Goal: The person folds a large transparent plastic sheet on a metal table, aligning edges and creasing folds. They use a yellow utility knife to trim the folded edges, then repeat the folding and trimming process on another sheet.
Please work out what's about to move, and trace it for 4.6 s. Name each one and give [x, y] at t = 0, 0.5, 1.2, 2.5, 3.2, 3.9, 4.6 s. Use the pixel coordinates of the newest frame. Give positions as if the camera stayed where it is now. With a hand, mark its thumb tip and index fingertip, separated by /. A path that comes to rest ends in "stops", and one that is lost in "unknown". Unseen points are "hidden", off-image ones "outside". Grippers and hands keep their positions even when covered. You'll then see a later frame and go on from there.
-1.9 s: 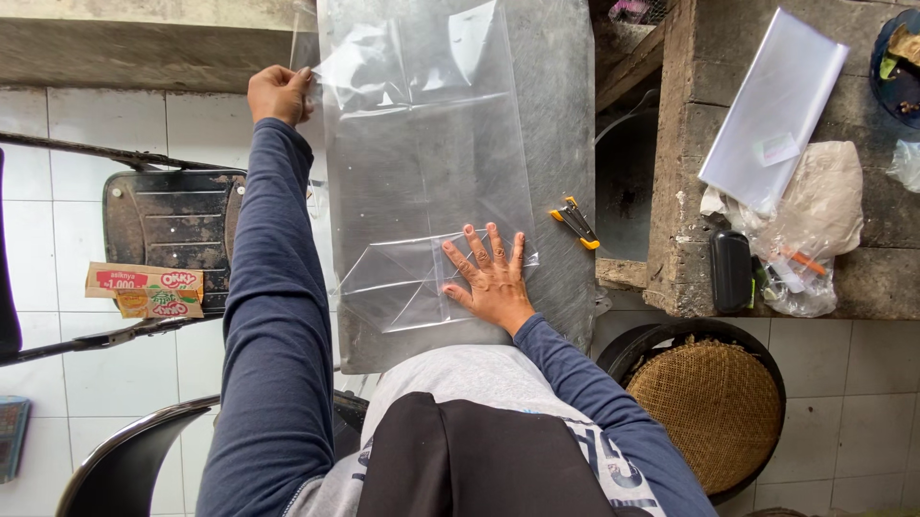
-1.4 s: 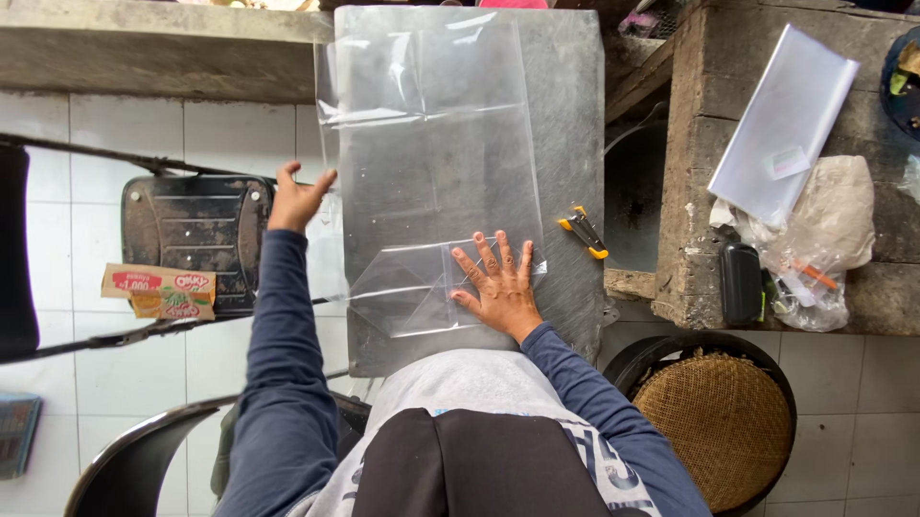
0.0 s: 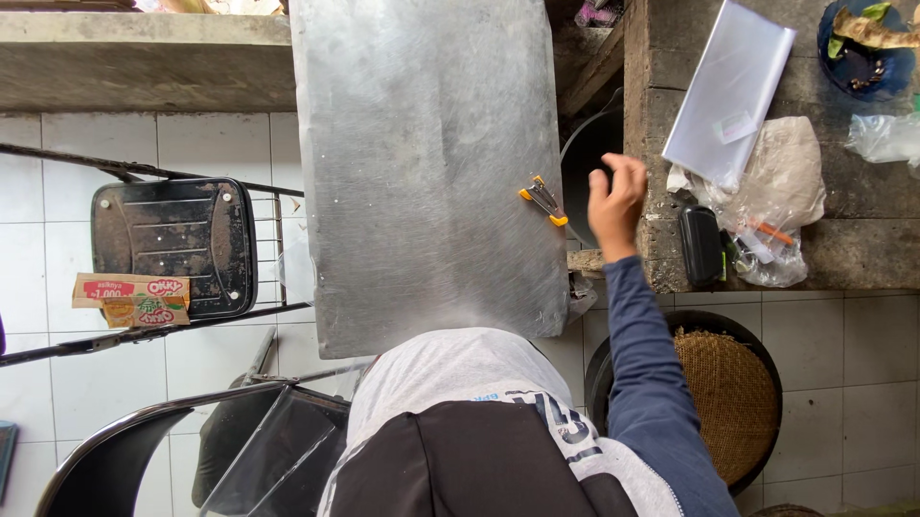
large transparent folded plastic sheet: [280, 454] [276, 459] [271, 447] outside stops
pack of clear plastic sheets with green label: [729, 95] [729, 91] [792, 47] [410, 170] [407, 174] [385, 162] [382, 160]
left hand: [280, 460]/[259, 471] [298, 377]/[279, 374] [288, 391]/[282, 389] [419, 240]/[399, 222] [449, 272]/[431, 231] [415, 271]/[420, 221] [414, 259]/[412, 251]
right hand: [597, 172]/[606, 159] [643, 146]/[684, 126] [832, 58]/[855, 41] [489, 237]/[487, 221] [482, 219]/[492, 222] [481, 252]/[481, 239] [456, 251]/[450, 237]

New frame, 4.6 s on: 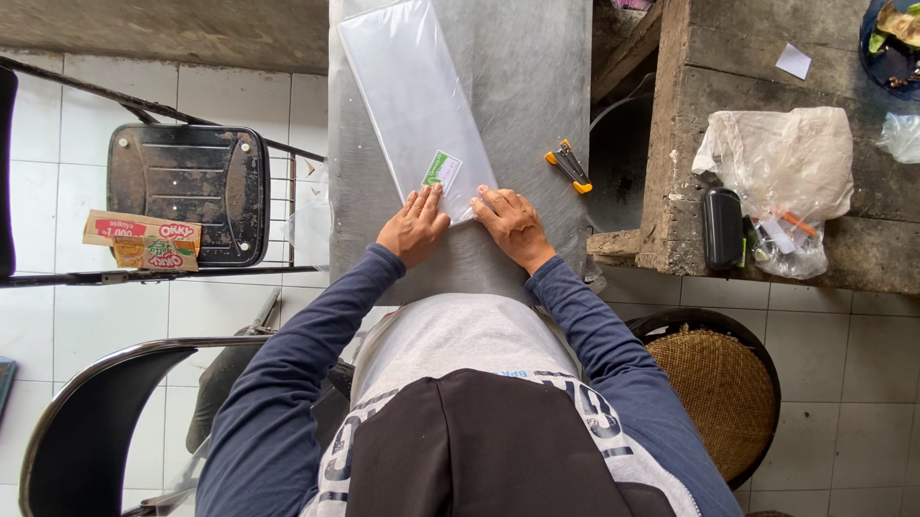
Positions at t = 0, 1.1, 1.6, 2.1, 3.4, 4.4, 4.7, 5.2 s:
pack of clear plastic sheets with green label: [417, 112] [439, 102] [444, 97] [441, 93] [500, 201] [501, 255] [486, 268] [511, 260]
left hand: [435, 223]/[434, 215] [463, 182]/[456, 184] [466, 161]/[457, 157] [464, 158]/[455, 153] [513, 309]/[498, 259] [481, 324]/[475, 331] [486, 345]/[455, 329] [502, 346]/[482, 323]
right hand: [480, 216]/[475, 201] [493, 195]/[497, 178] [490, 164]/[505, 153] [492, 167]/[502, 148] [506, 189]/[521, 196] [528, 348]/[529, 346] [505, 377]/[535, 342] [507, 340]/[531, 309]

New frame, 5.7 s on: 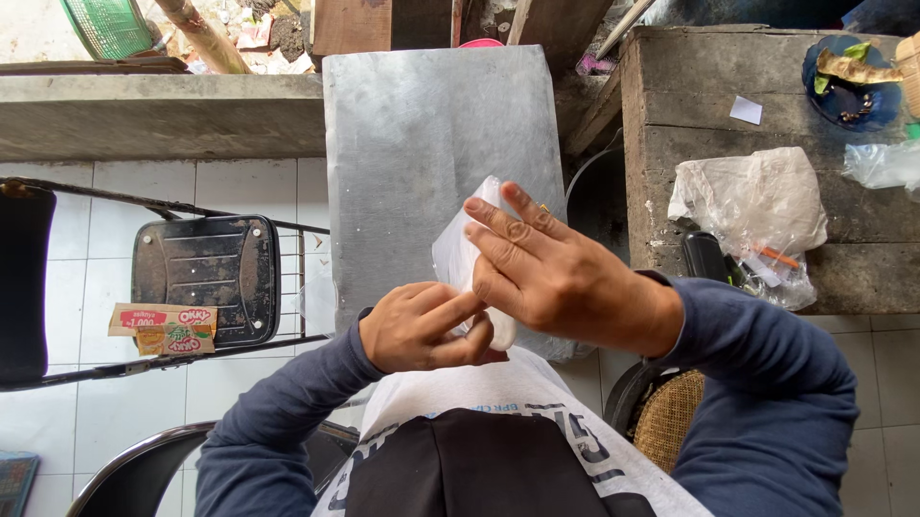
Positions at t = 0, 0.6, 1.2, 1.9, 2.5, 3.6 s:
pack of clear plastic sheets with green label: [466, 256] [469, 262] [485, 274] [454, 237] [438, 237] [376, 256]
left hand: [504, 351]/[487, 326] [533, 341]/[488, 329] [534, 358]/[511, 344] [516, 315]/[459, 292] [472, 326]/[447, 300] [271, 317]/[245, 303]
right hand: [491, 266]/[496, 260] [500, 238]/[511, 241] [521, 275]/[518, 268] [521, 218]/[518, 219] [510, 234]/[501, 241] [512, 232]/[499, 214]

